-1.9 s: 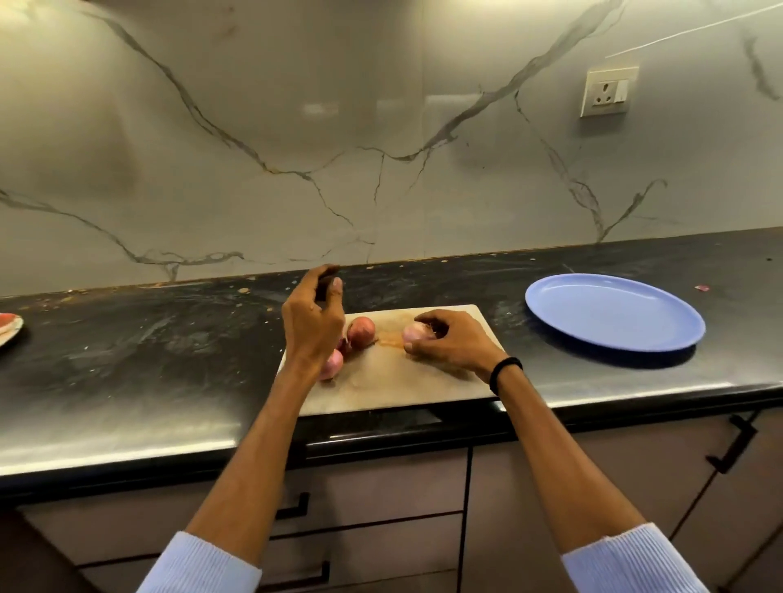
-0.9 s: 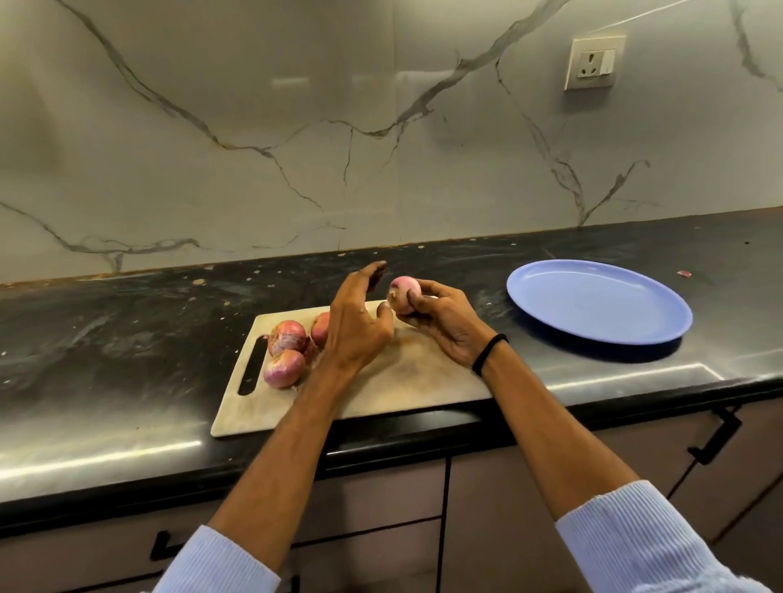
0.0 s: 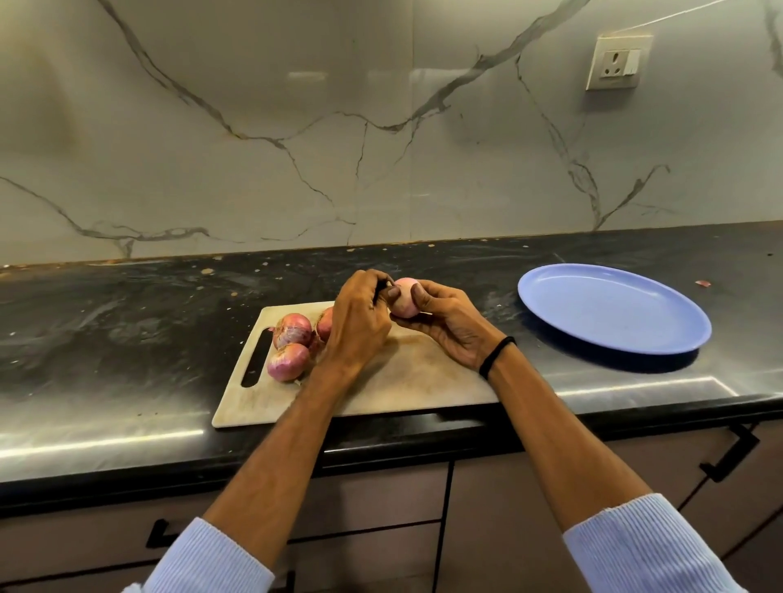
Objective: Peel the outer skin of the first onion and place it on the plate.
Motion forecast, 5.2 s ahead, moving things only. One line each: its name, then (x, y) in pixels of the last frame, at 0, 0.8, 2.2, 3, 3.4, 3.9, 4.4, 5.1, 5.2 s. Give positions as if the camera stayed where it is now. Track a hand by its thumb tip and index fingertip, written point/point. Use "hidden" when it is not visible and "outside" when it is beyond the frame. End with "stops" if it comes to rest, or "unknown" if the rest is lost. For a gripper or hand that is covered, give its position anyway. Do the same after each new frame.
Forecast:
small red onion: (405, 297) (417, 284) (398, 279) (391, 248) (389, 248) (387, 250) (377, 254) (374, 253) (370, 250)
left hand: (379, 292)/(386, 285) (377, 286)/(379, 271) (398, 289)/(380, 247) (389, 248)/(388, 226) (385, 248)/(385, 226) (382, 253)/(383, 228) (373, 256)/(372, 231) (371, 254)/(369, 229) (367, 251)/(364, 226)
right hand: (413, 288)/(398, 287) (430, 274)/(412, 274) (393, 304)/(413, 265) (387, 265)/(406, 234) (387, 267)/(403, 234) (388, 267)/(397, 239) (376, 272)/(386, 243) (369, 271)/(382, 241) (364, 269)/(378, 239)

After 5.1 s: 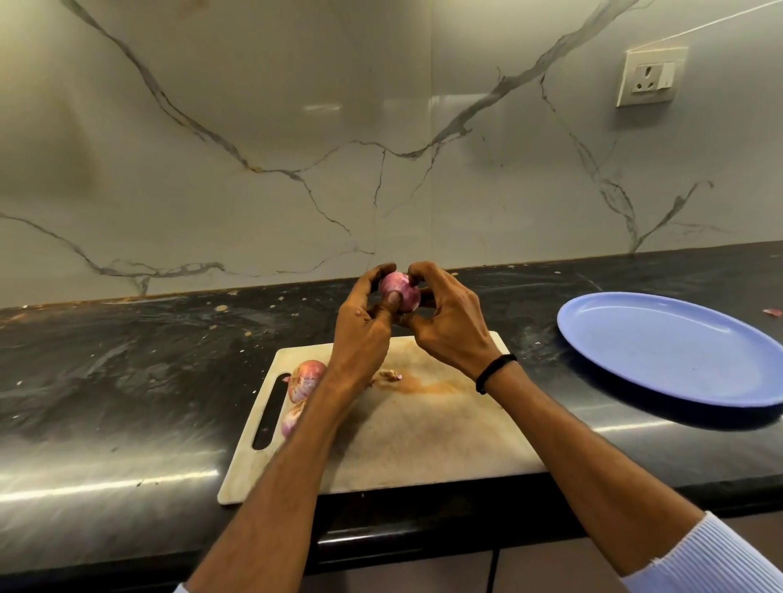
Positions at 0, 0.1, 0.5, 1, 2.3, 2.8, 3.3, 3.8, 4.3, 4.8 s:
small red onion: (399, 292) (395, 289) (390, 290) (384, 285) (383, 286) (389, 286) (388, 285) (378, 277) stops
left hand: (396, 295)/(394, 266) (391, 291)/(388, 264) (385, 295)/(382, 264) (379, 288)/(375, 263) (377, 288)/(372, 263) (386, 289)/(379, 262) (384, 290)/(378, 260) (368, 279)/(362, 256) (368, 281)/(364, 255) (374, 282)/(368, 258)
right hand: (393, 312)/(407, 279) (388, 310)/(403, 277) (384, 309)/(398, 278) (383, 308)/(397, 271) (383, 303)/(395, 288) (407, 281)/(403, 271) (409, 281)/(405, 276) (413, 279)/(409, 278) (384, 306)/(397, 263) (390, 297)/(401, 275)

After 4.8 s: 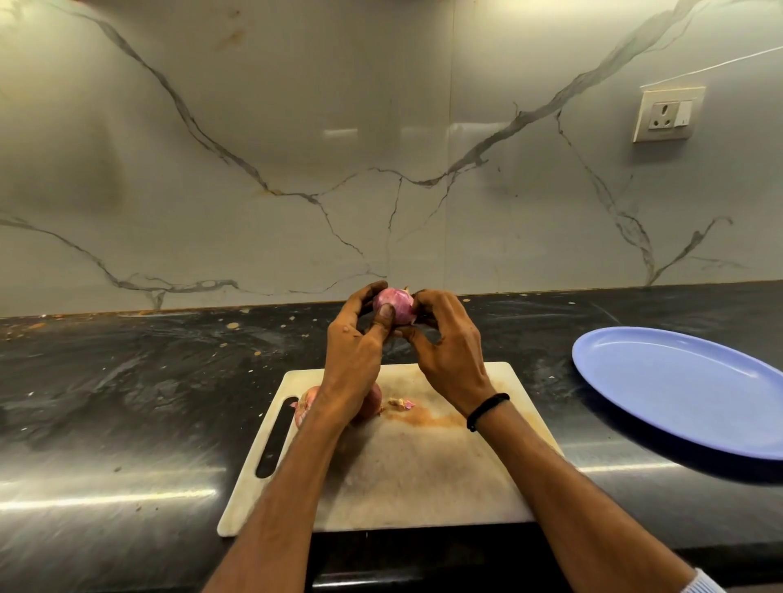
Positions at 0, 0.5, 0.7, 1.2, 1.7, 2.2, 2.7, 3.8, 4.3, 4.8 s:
right hand: (402, 325)/(414, 304) (401, 325)/(411, 297) (401, 326)/(412, 297) (401, 328)/(412, 299) (398, 330)/(420, 290) (392, 333)/(407, 296) (401, 327)/(415, 315) (414, 315)/(416, 302) (424, 312)/(420, 303) (437, 307)/(429, 308)

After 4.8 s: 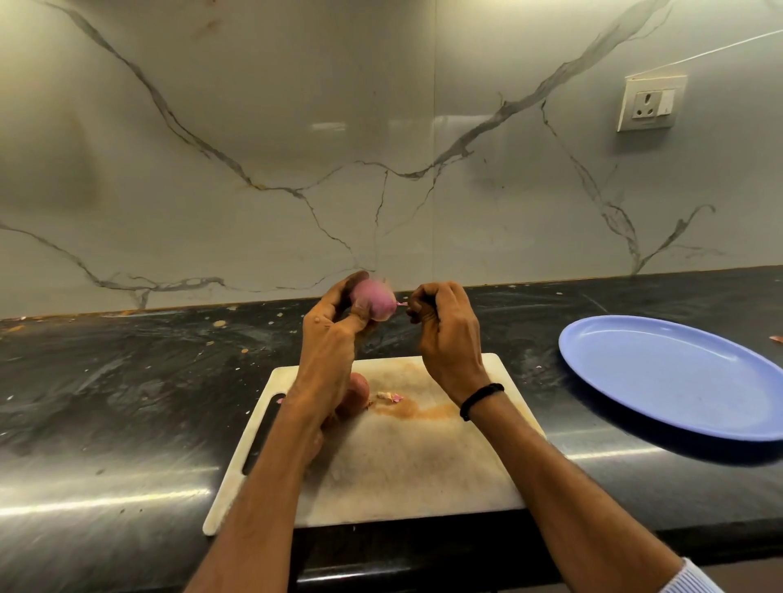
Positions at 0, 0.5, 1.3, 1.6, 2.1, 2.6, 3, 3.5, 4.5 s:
right hand: (423, 299)/(415, 300) (404, 306)/(406, 290) (410, 306)/(406, 299) (418, 304)/(414, 299) (390, 312)/(396, 301) (394, 309)/(400, 298) (405, 311)/(404, 302) (407, 306)/(405, 290) (379, 330)/(393, 299)

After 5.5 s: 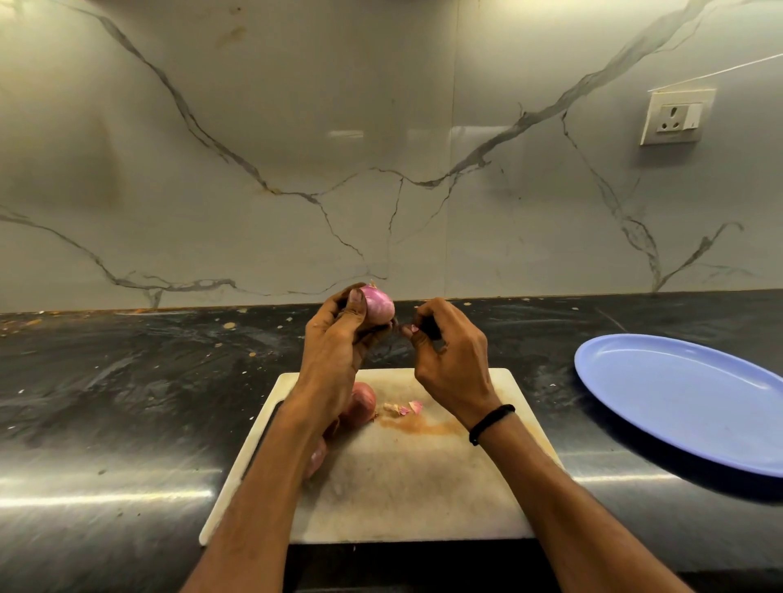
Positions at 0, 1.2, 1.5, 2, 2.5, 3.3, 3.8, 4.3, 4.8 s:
small red onion: (374, 306) (388, 320) (392, 324) (394, 330) (387, 320) (396, 321) (384, 315) (391, 318) (396, 316)
left hand: (358, 295)/(371, 291) (374, 304)/(391, 302) (378, 310)/(394, 304) (384, 317)/(392, 304) (379, 311)/(386, 298) (378, 312)/(391, 301) (363, 309)/(380, 297) (386, 319)/(389, 293) (403, 337)/(393, 292)
right hand: (415, 328)/(421, 326) (396, 335)/(405, 301) (401, 337)/(410, 302) (405, 342)/(410, 316) (419, 317)/(418, 302) (432, 323)/(418, 315) (442, 307)/(437, 293) (414, 316)/(418, 302) (421, 318)/(417, 307)

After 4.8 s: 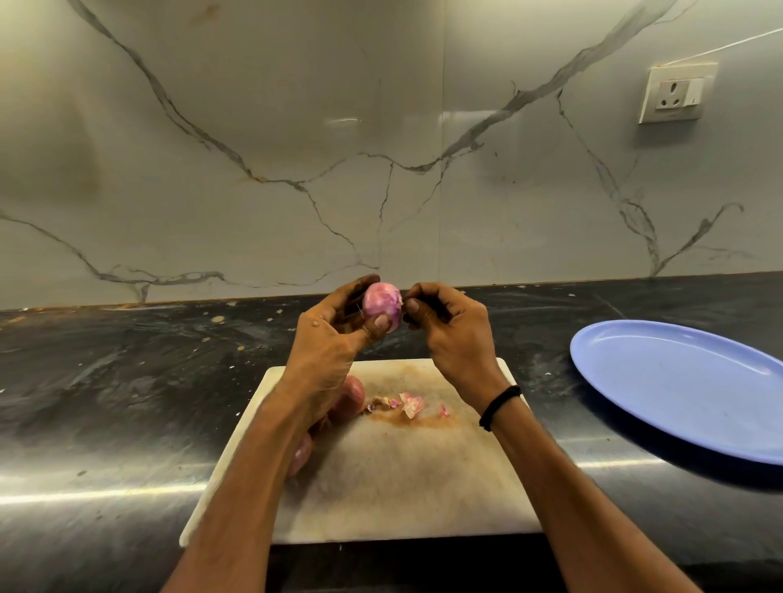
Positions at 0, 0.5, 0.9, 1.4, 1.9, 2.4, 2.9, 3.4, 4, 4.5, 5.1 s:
small red onion: (382, 306) (379, 302) (380, 308) (387, 310) (386, 310) (380, 312) (388, 319) (393, 330) (390, 327) (395, 334) (382, 321)
left hand: (390, 328)/(379, 281) (373, 319)/(376, 282) (377, 315)/(380, 287) (371, 307)/(371, 282) (376, 307)/(372, 289) (387, 326)/(375, 280) (387, 341)/(376, 282) (396, 351)/(393, 295) (391, 344)/(385, 298) (399, 352)/(399, 301) (383, 339)/(380, 290)
right hand: (410, 307)/(404, 297) (428, 295)/(415, 298) (416, 310)/(412, 280) (381, 336)/(405, 292) (379, 337)/(402, 293) (384, 333)/(396, 288) (388, 337)/(398, 294) (382, 350)/(396, 303) (389, 344)/(397, 301) (381, 355)/(397, 314) (408, 321)/(405, 298)

